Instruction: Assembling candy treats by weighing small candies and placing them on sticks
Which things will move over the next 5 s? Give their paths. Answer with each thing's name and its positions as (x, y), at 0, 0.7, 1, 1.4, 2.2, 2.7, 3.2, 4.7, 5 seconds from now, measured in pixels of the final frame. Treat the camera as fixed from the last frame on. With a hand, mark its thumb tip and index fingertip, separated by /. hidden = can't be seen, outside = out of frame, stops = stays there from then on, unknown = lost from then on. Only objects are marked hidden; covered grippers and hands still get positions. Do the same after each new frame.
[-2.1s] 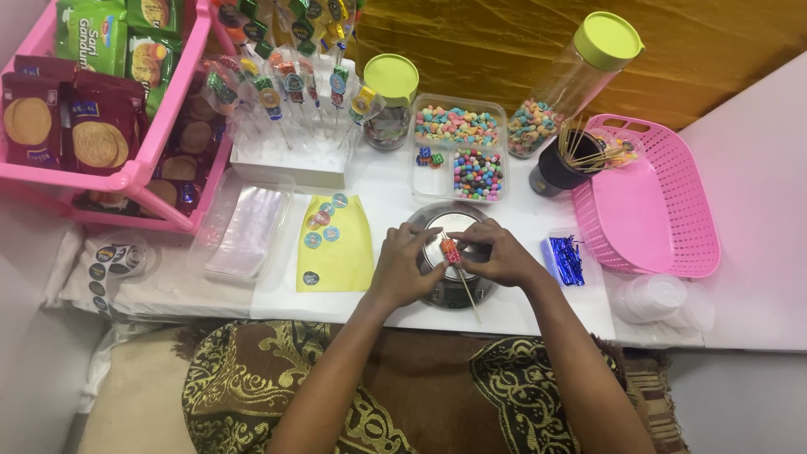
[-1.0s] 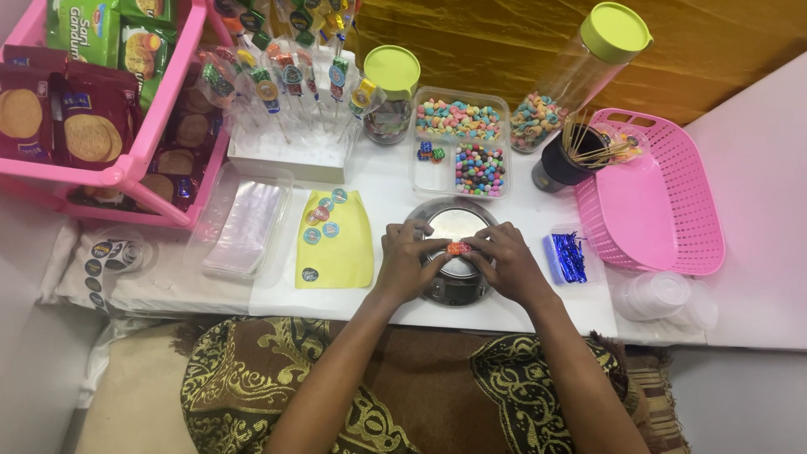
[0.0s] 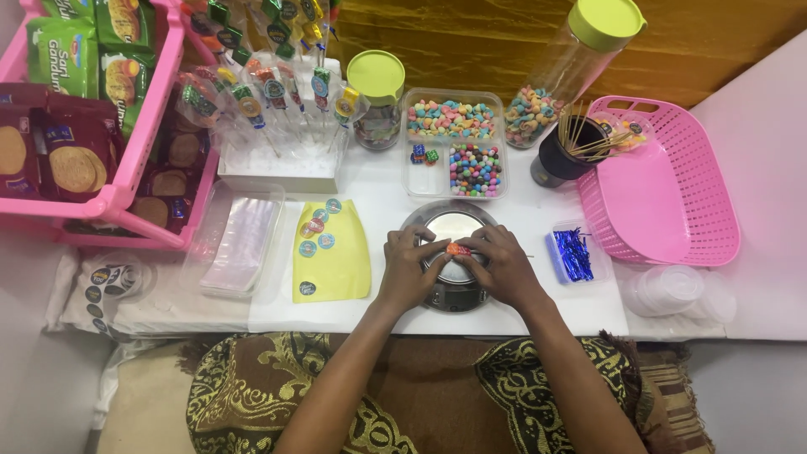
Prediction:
blue wrapped candy: (419, 150) (419, 150) (419, 150) (419, 150) (419, 150) (429, 146) (431, 244) stops
left hand: (449, 257)/(448, 244) (450, 258)/(448, 242) (450, 260)/(448, 243) (451, 261)/(449, 244) (451, 260)/(450, 244) (450, 260)/(449, 243) (443, 258)/(434, 219) (427, 254)/(424, 235) (429, 255)/(425, 236)
right hand: (457, 257)/(456, 244) (438, 175)/(441, 158) (438, 171)/(437, 153) (437, 168)/(438, 155) (418, 157)/(431, 151) (429, 153)/(438, 149) (435, 251)/(442, 240) (455, 263)/(456, 246) (452, 261)/(453, 245)

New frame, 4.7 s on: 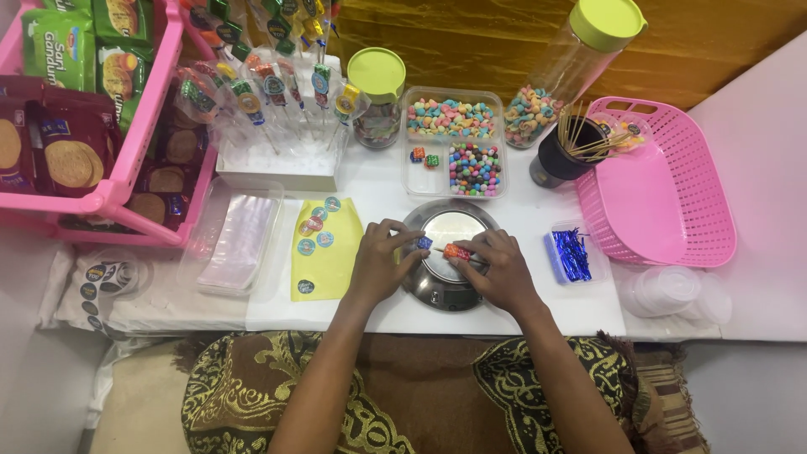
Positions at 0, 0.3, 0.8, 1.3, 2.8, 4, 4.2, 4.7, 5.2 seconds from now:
wooden skewer with red and orange candies: (463, 255) (461, 253) (460, 253) (463, 249) (462, 249) (460, 248) (459, 248) (458, 239) (452, 231)
blue wrapped candy: (424, 242) (426, 243) (430, 244) (439, 246) (436, 248) (436, 247) (436, 247) (440, 251) (451, 254)
left hand: (426, 252)/(423, 234) (428, 253)/(423, 234) (433, 254)/(428, 236) (442, 255)/(436, 238) (439, 257)/(433, 242) (439, 257)/(433, 239) (439, 257)/(434, 238) (448, 260)/(432, 245) (453, 274)/(443, 223)
right hand: (453, 262)/(455, 245) (450, 260)/(452, 244) (450, 258)/(452, 242) (453, 256)/(453, 240) (474, 250)/(477, 247) (466, 255)/(462, 243) (464, 253)/(460, 241) (470, 255)/(466, 230) (458, 269)/(457, 220)

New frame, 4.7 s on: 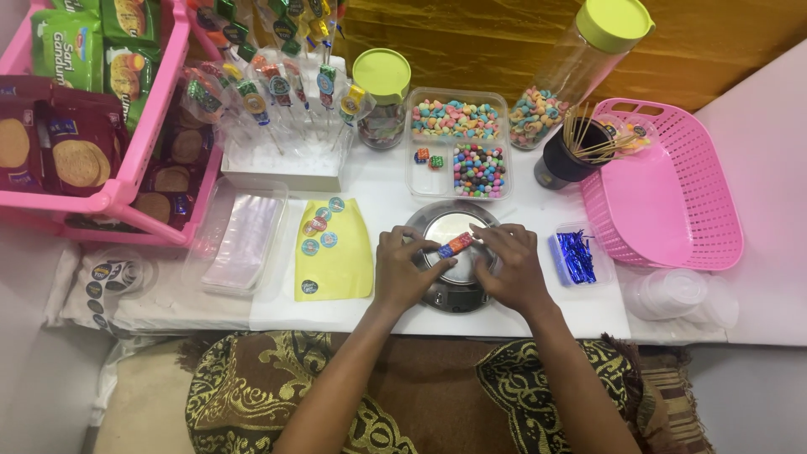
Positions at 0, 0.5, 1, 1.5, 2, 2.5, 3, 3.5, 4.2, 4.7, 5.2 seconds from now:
blue wrapped candy: (445, 252) (455, 256) (457, 263) (458, 263) (457, 262) (458, 262) (459, 265) (454, 254) (446, 248) stops
left hand: (453, 262)/(437, 247) (457, 275)/(449, 225) (456, 271)/(454, 231) (456, 272)/(455, 235) (456, 272)/(454, 244) (456, 271)/(455, 243) (458, 275)/(457, 236) (447, 258)/(440, 235) (441, 256)/(433, 238) (268, 236)/(270, 228) (263, 248)/(253, 239)
right hand: (475, 257)/(471, 231) (463, 271)/(462, 221) (459, 278)/(459, 234) (458, 276)/(459, 235) (458, 277)/(459, 236) (459, 276)/(458, 234) (460, 279)/(459, 237) (466, 278)/(475, 238) (515, 267)/(520, 277) (533, 264)/(528, 275) (535, 262)/(529, 275)

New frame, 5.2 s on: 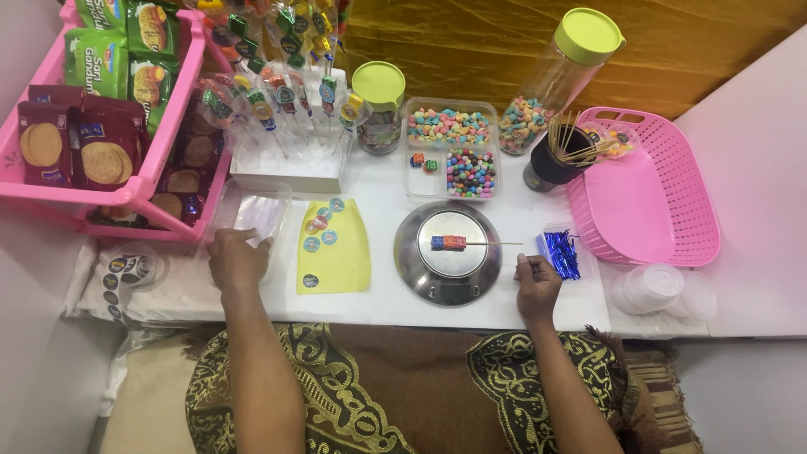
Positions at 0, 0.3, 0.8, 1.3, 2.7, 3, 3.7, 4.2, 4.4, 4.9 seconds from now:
clear plastic bag: hidden hidden hidden hidden (243, 222) (223, 216) (298, 204) (389, 226) (420, 238) (448, 256)
left hand: (265, 244)/(255, 235) (251, 239)/(249, 235) (260, 237)/(240, 236) (240, 233)/(238, 240) (265, 240)/(201, 234) (250, 231)/(194, 230) (290, 205)/(305, 202) (396, 238)/(398, 234) (416, 255)/(418, 248) (433, 258)/(448, 250)
right hand: (522, 255)/(516, 268) (523, 254)/(516, 268) (525, 255)/(517, 269) (523, 253)/(518, 268) (521, 255)/(518, 269) (520, 255)/(517, 269) (521, 256)/(518, 270) (525, 258)/(521, 272) (525, 260)/(524, 274) (509, 266)/(524, 268)

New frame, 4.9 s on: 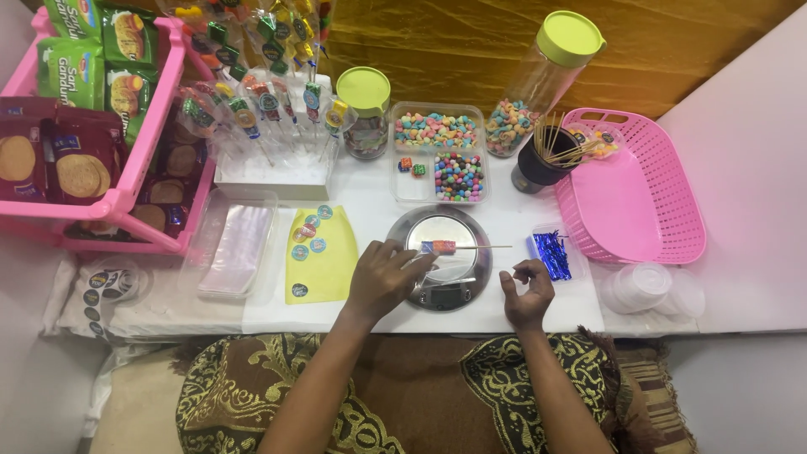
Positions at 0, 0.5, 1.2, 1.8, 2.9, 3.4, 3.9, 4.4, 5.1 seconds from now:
clear plastic bag: (440, 261) (445, 263) (446, 263) (437, 256) (430, 251) (425, 253) (433, 241) (430, 242) (399, 256)
left hand: (425, 263)/(440, 255) (431, 268)/(440, 259) (435, 278)/(445, 257) (406, 244)/(411, 239) (395, 235)/(403, 232) (406, 238)/(404, 249) (409, 241)/(413, 242) (406, 241)/(410, 241) (416, 240)/(413, 244)
right hand: (502, 269)/(517, 270) (474, 275)/(487, 261) (469, 276)/(471, 265) (470, 271)/(489, 259) (450, 287)/(459, 254) (450, 300)/(451, 266) (465, 284)/(473, 250) (463, 278)/(454, 267) (437, 287)/(435, 269)

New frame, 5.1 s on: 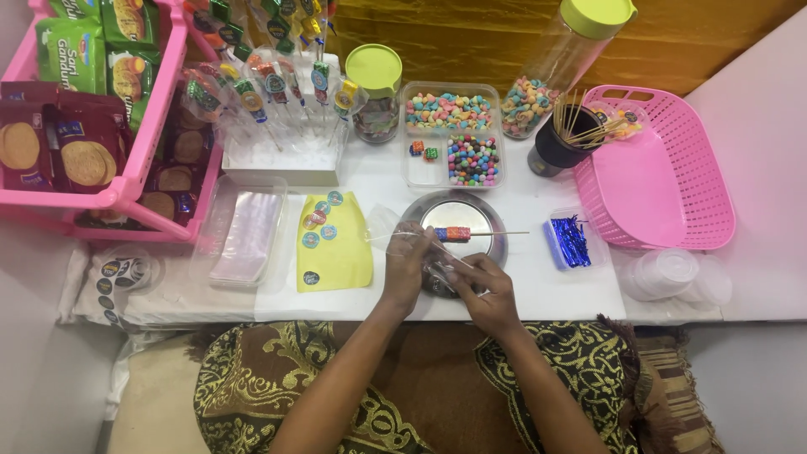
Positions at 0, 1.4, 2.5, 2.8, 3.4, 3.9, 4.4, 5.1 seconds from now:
wooden skewer with red and orange candies: (464, 235) (464, 240) (453, 239) (452, 237) (450, 247) (445, 242) (444, 243) (416, 225)
blue wrapped candy: (441, 233) (441, 234) (429, 232) (429, 231) (429, 234) (427, 226) (428, 223) (396, 208)
clear plastic bag: (410, 243) (374, 222) (401, 221) (407, 221) (428, 232) (429, 231) (434, 231) (411, 224)
left hand: (427, 227)/(423, 231) (378, 210)/(379, 203) (422, 217)/(419, 201) (433, 228)/(432, 211) (445, 235)/(446, 215) (458, 241)/(464, 230) (465, 250)/(474, 255) (431, 229)/(450, 226)
right hand: (449, 275)/(447, 257) (471, 249)/(471, 236) (458, 249)/(462, 234) (457, 247)/(463, 234) (470, 256)/(485, 248) (455, 254)/(472, 242) (457, 255)/(472, 244) (494, 256)/(484, 254)

